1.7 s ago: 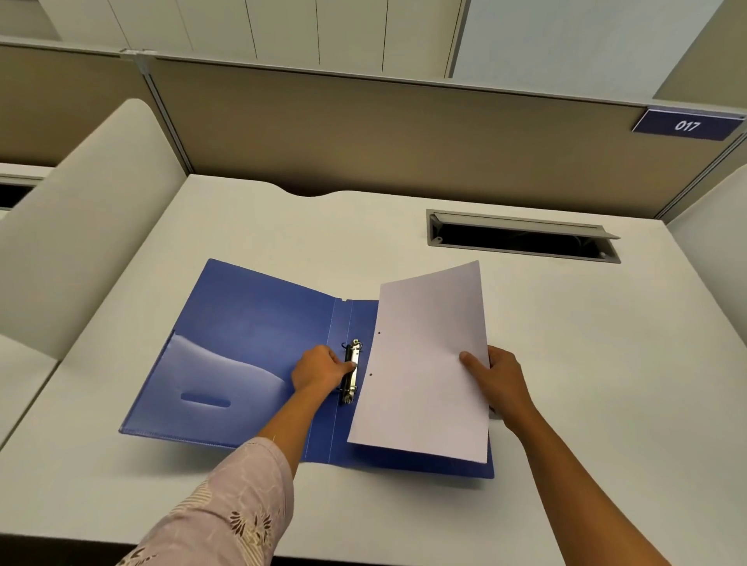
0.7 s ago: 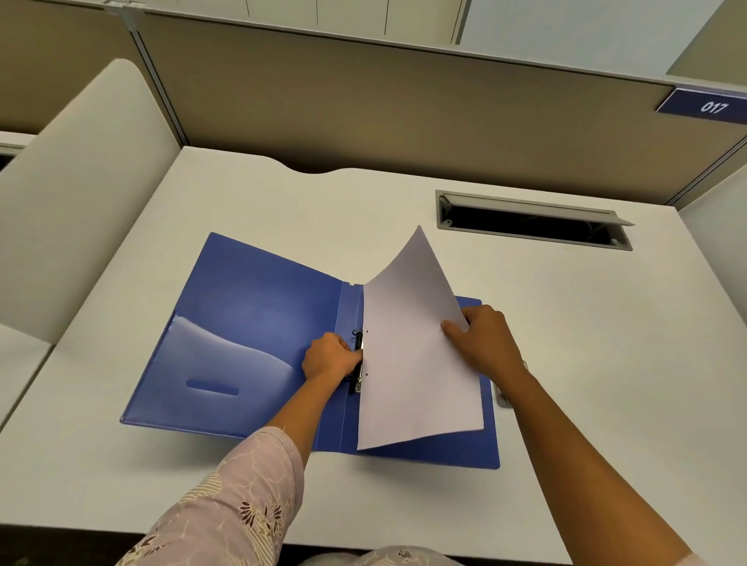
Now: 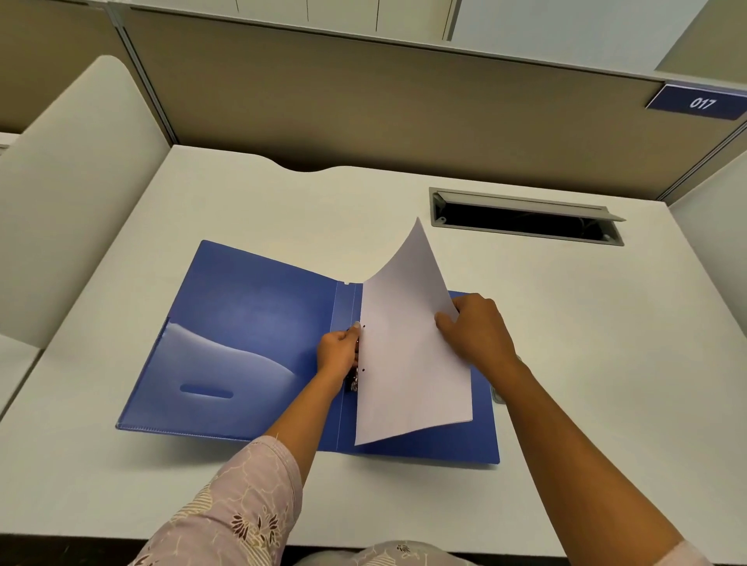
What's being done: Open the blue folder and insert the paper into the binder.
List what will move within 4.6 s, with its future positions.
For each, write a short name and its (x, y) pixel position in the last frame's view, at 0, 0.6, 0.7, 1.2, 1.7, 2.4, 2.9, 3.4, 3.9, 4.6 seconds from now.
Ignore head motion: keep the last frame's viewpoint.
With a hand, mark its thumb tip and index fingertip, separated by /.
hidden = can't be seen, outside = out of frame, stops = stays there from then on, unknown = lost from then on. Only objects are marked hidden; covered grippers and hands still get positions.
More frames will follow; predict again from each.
white punched paper sheets: (410, 345) (411, 352) (411, 352) (416, 356) (414, 356) (412, 358) (415, 361) (419, 363) (423, 366) (428, 372)
left hand: (357, 323)/(360, 346) (364, 328)/(362, 341) (365, 328)/(360, 341) (349, 337)/(346, 339) (357, 364)/(352, 387) (369, 370)/(362, 387) (370, 377)/(370, 392) (369, 381)/(369, 394) (369, 381)/(367, 393) (372, 389)/(373, 397)
right hand: (442, 313)/(444, 324) (438, 317)/(448, 334) (439, 317)/(448, 334) (443, 319)/(452, 330) (442, 321)/(450, 334) (442, 323)/(449, 333) (444, 326)/(451, 333) (448, 328)/(454, 333) (451, 331)/(457, 337) (459, 343)/(464, 346)

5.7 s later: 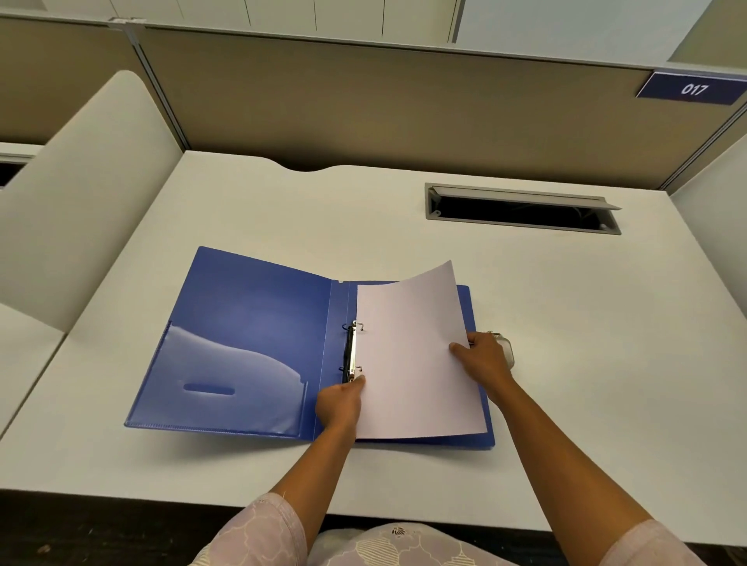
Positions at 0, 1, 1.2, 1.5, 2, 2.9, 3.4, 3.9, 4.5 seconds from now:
left hand: (360, 377)/(360, 395) (354, 375)/(344, 388) (355, 375)/(346, 387) (360, 377)/(348, 391) (339, 328)/(333, 332) (346, 326)/(345, 330) (342, 325)/(344, 331) (350, 316)/(348, 319) (362, 388)/(338, 353)
right hand: (452, 341)/(456, 336) (454, 363)/(468, 339) (454, 361)/(467, 338) (450, 362)/(465, 337) (382, 329)/(380, 315) (365, 324)/(361, 326) (361, 323)/(359, 322) (361, 315)/(361, 314) (411, 404)/(456, 377)

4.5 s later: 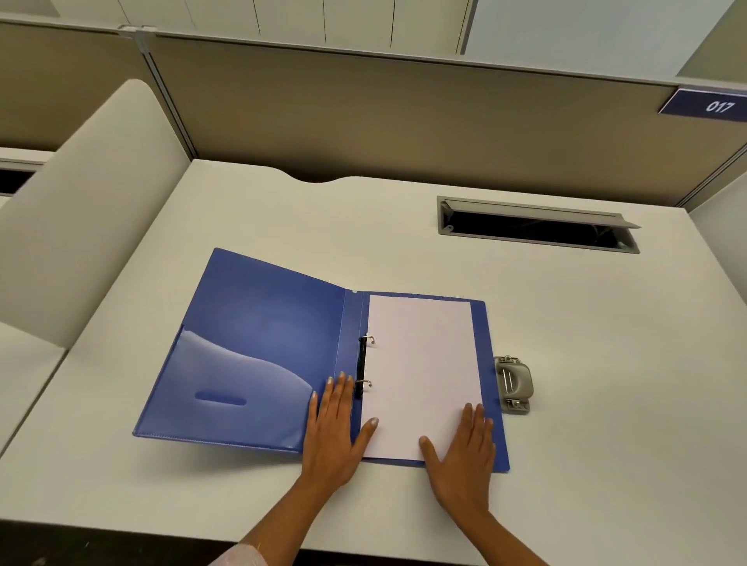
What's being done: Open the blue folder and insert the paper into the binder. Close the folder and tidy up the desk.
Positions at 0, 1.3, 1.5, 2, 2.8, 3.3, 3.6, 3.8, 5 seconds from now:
white punched paper sheets: (423, 375) (399, 376) (378, 372) (365, 373) (360, 370) (350, 371) (348, 372) (350, 372) (355, 374)
left hand: (374, 417)/(348, 377) (358, 367)/(322, 354) (307, 381)/(292, 372) (264, 380)/(249, 381) (342, 398)/(334, 370) (424, 391)/(412, 370) (449, 404)/(430, 375) (459, 425)/(439, 387) (439, 419)/(430, 415)
right hand: (424, 433)/(472, 406) (337, 474)/(354, 394) (354, 456)/(359, 406) (427, 442)/(469, 411) (426, 450)/(470, 394) (428, 413)/(451, 374) (457, 398)/(450, 379) (467, 403)/(451, 386) (465, 413)/(462, 400)

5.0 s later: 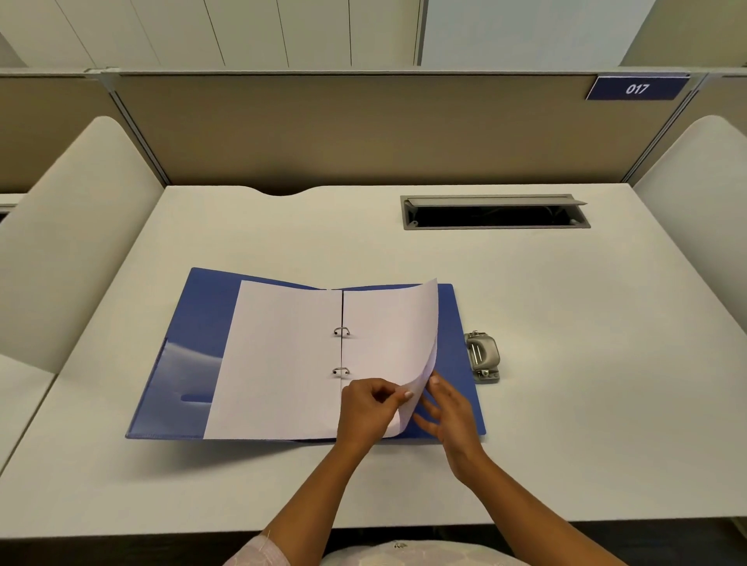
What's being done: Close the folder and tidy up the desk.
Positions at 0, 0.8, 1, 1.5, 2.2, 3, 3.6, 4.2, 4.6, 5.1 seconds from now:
white punched paper sheets: (330, 359) (341, 355) (340, 357) (335, 361) (290, 355) (286, 363) (289, 364) (295, 359) (346, 328) (389, 360)
left hand: (409, 389)/(402, 388) (245, 386)/(234, 394) (223, 399)/(211, 405) (243, 401)/(217, 385) (274, 359)/(274, 367) (273, 401)/(216, 397) (284, 405)/(217, 408) (272, 372)/(247, 367) (367, 360)/(350, 341) (429, 398)/(414, 366)
right hand: (431, 381)/(429, 370) (439, 402)/(442, 407) (427, 408)/(434, 394) (404, 387)/(410, 412) (310, 431)/(319, 368) (390, 410)/(407, 368) (390, 412)/(404, 371) (392, 413)/(407, 371) (396, 394)/(405, 366) (431, 362)/(426, 369)

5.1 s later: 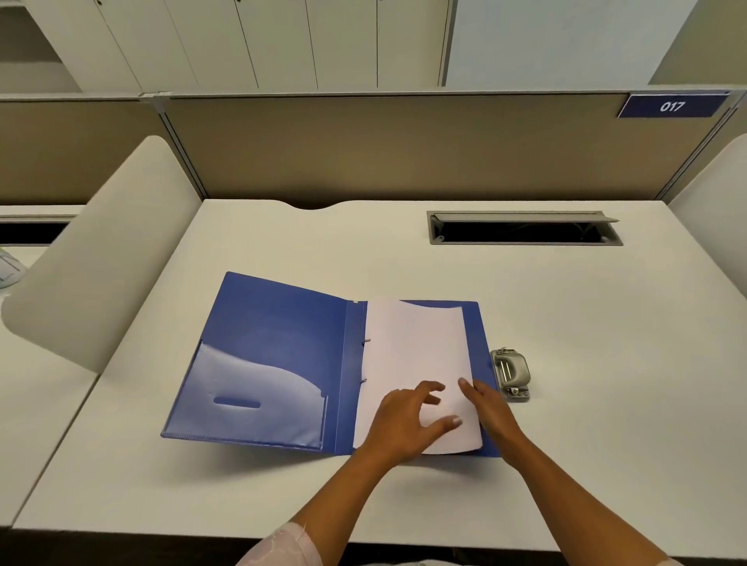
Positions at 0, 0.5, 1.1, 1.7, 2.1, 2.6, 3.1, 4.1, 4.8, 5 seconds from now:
left hand: (459, 414)/(443, 381) (406, 429)/(373, 366) (403, 456)/(385, 372) (382, 383)/(367, 356) (366, 367)/(362, 369) (367, 366)/(362, 365) (368, 361)/(362, 351) (373, 358)/(375, 354) (372, 369)/(352, 364) (371, 368)/(351, 362)
right hand: (459, 378)/(453, 384) (465, 391)/(471, 375) (473, 398)/(479, 381) (450, 403)/(462, 368) (430, 405)/(448, 370) stops

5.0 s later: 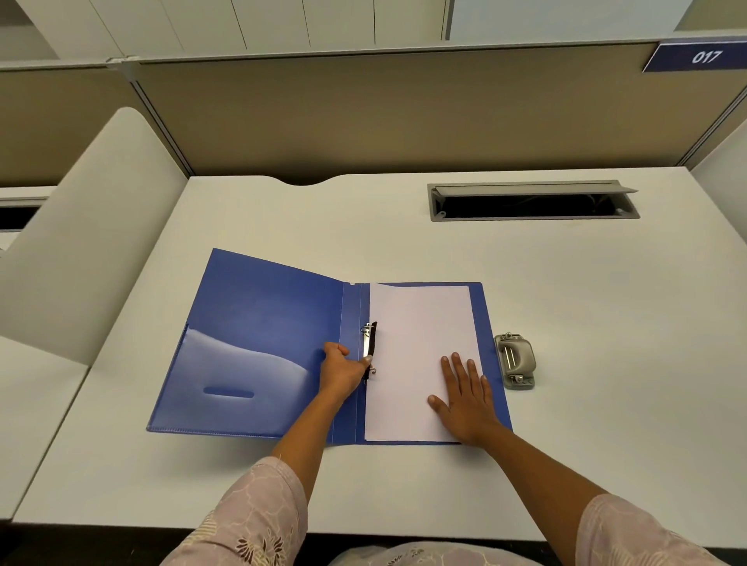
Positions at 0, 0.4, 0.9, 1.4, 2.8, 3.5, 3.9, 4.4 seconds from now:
blue ring binder: (341, 359) (341, 359) (341, 359) (341, 359) (428, 351) (418, 357) (334, 334) (309, 274)
left hand: (367, 357)/(347, 351) (372, 366)/(369, 367) (374, 370)/(369, 349) (324, 334)/(307, 306) (442, 399)/(423, 351) (430, 439)/(408, 392) (339, 407)/(323, 366) (308, 358)/(297, 300)
right hand: (433, 395)/(448, 355) (433, 396)/(447, 356) (430, 394)/(447, 356) (429, 394)/(450, 356) (535, 338)/(518, 331) (471, 441)/(462, 401) (384, 407)/(373, 372) (347, 337)/(339, 306)

